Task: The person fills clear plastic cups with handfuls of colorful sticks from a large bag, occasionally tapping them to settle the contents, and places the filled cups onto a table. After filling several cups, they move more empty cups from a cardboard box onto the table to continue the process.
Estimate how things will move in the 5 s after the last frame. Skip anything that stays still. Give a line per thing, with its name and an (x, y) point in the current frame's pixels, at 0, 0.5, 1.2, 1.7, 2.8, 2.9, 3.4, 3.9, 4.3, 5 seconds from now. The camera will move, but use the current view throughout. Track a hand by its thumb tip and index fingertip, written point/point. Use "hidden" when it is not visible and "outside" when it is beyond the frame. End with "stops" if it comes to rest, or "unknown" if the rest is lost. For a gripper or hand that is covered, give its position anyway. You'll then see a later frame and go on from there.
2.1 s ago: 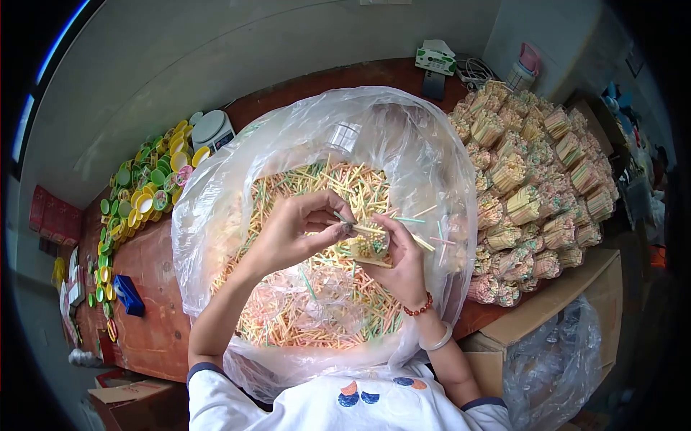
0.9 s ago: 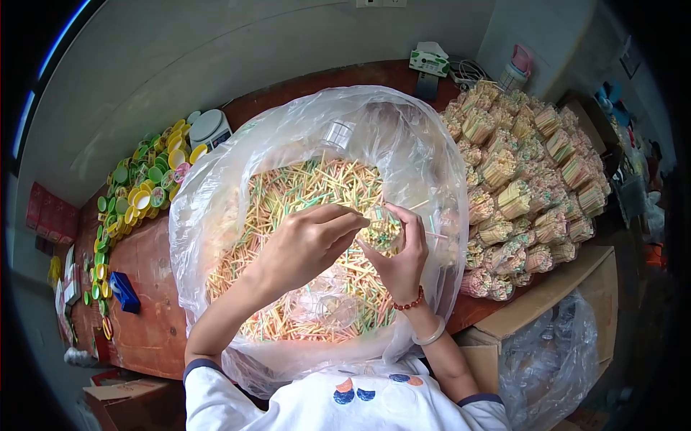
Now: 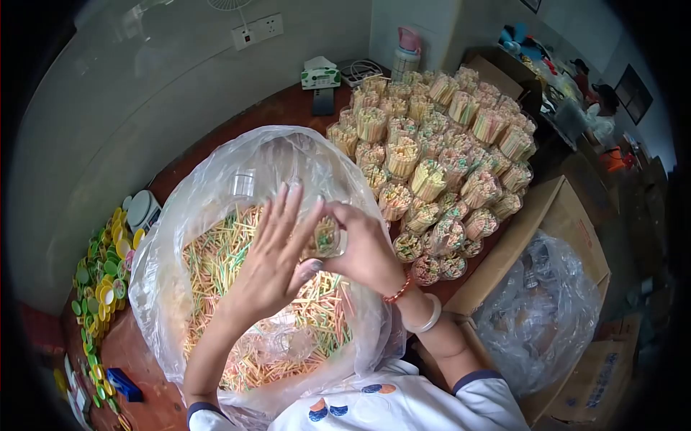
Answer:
clear plastic cup: (325, 237) (461, 108) (462, 126) stops
clear plastic cup: (244, 184) (244, 184) (289, 211) (303, 200) (262, 255) (261, 253) (275, 240) (308, 237) (302, 211) (273, 259)
handful of colorful sticks: hidden hidden hidden hidden (196, 231) (213, 233) (244, 232) hidden hidden hidden
handful of colorful sticks: hidden hidden hidden hidden hidden hidden hidden hidden (223, 228) (238, 242)
left hand: (326, 264)/(318, 201) (217, 240)/(209, 209) (225, 271)/(219, 239) (240, 296)/(246, 240) (210, 228)/(214, 209) (230, 236)/(230, 218) (238, 262)/(230, 209) (249, 256)/(262, 222) (226, 243)/(233, 233) (255, 242)/(251, 219)
right hand: (304, 263)/(319, 212) (454, 119)/(473, 93) (278, 216)/(275, 202) (278, 218)/(292, 185) (246, 275)/(250, 233) (243, 274)/(247, 231) (252, 261)/(248, 223) (288, 255)/(294, 224) (286, 237)/(284, 207) (250, 278)/(254, 237)

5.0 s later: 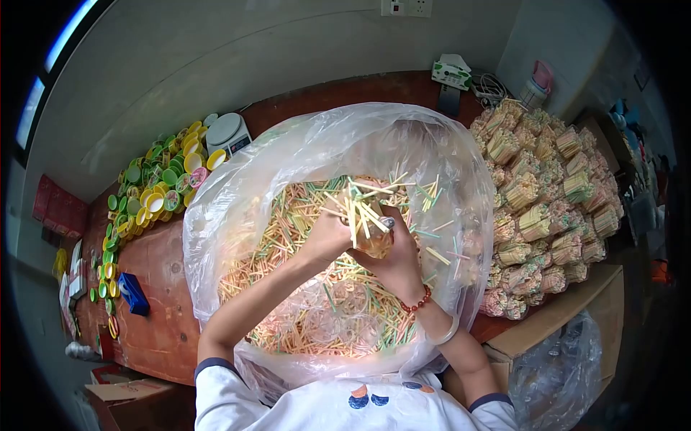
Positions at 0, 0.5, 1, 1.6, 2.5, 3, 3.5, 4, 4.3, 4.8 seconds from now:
clear plastic cup: (374, 237) (403, 196) (402, 215) (403, 203) (386, 234) (393, 224) (389, 249) (390, 235) (396, 245) (443, 227)
handful of colorful sticks: hidden hidden hidden (309, 192) (374, 216) hidden hidden hidden hidden hidden
left hand: (383, 217)/(380, 191) (325, 266)/(347, 201) (338, 243)/(350, 207) (329, 197)/(335, 177) (387, 205)/(392, 194) (367, 237)/(384, 218) (386, 260)/(401, 243) (333, 219)/(343, 200) (391, 265)/(401, 217) (314, 225)/(332, 191)
right hand: (348, 248)/(370, 208) (387, 215)/(401, 176) (386, 233)/(406, 202) (379, 215)/(397, 186) (360, 239)/(382, 196) (376, 230)/(395, 197) (371, 253)/(402, 206) (366, 249)/(407, 208) (367, 253)/(397, 213) (409, 246)/(440, 194)

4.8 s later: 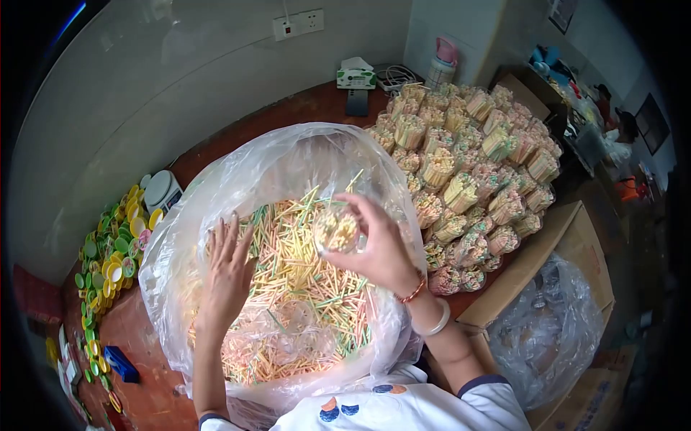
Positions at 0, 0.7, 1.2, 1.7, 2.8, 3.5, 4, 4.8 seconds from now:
clear plastic cup: (338, 230) (493, 105) (460, 128) stops
clear plastic cup: hidden hidden (245, 300) hidden (274, 274) (274, 274) (272, 271) (296, 239)
handful of colorful sticks: hidden hidden hidden hidden (206, 249) (243, 256) (249, 256) hidden
left hand: (243, 258)/(248, 224) (279, 353)/(273, 299) (235, 304)/(225, 268) (200, 287)/(192, 253) (228, 260)/(226, 242) (263, 273)/(254, 249) (249, 260)/(241, 233) (253, 289)/(265, 259)
right hand: (325, 255)/(341, 198) (479, 120)/(497, 92) (245, 325)/(222, 268) (262, 208)/(257, 181) (269, 291)/(265, 248) (258, 294)/(261, 249) (255, 288)/(248, 250) (283, 256)/(278, 217)

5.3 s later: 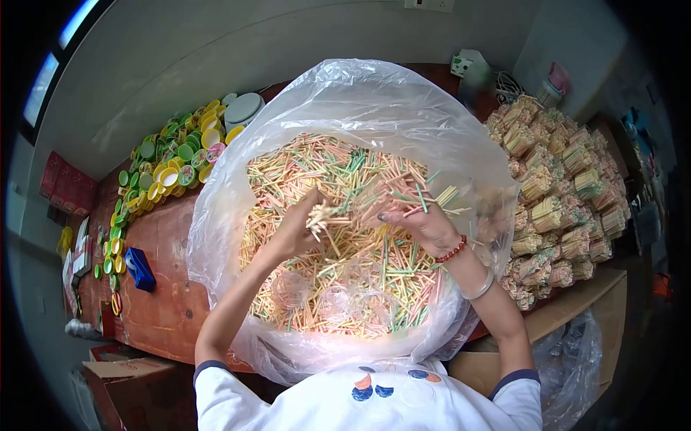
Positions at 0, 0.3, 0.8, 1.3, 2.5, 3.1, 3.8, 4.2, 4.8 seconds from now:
clear plastic cup: (391, 207) (368, 220) (367, 220) (403, 198) (362, 222) (371, 210) (377, 217) (366, 224) (366, 230)
handful of colorful sticks: (323, 220) (317, 189) (359, 204) hidden hidden hidden hidden hidden hidden
left hand: (332, 224)/(330, 204) (318, 176)/(330, 157) (352, 206)/(362, 174) (321, 239)/(351, 194) (358, 198)/(358, 187) (350, 206)/(350, 170) (351, 231)/(360, 206) (355, 222)/(348, 174) (344, 233)/(359, 215)
right hand: (384, 219)/(380, 189) (352, 238)/(359, 197) (348, 238)/(357, 189) (392, 207)/(391, 178) (345, 241)/(364, 196) (359, 226)/(373, 182) (357, 236)/(383, 191) (349, 240)/(378, 190) (348, 245)/(379, 192)

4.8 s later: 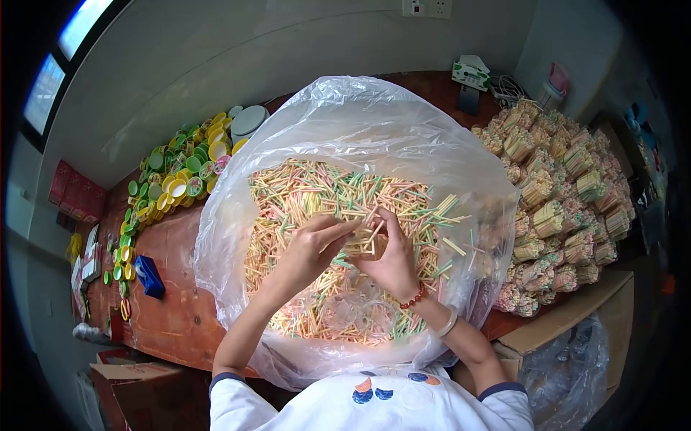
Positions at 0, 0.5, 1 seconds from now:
left hand: (344, 243)/(358, 225) (333, 251)/(344, 238) (353, 249)/(367, 220)
right hand: (349, 254)/(378, 203) (352, 254)/(382, 199) (359, 257)/(393, 204)

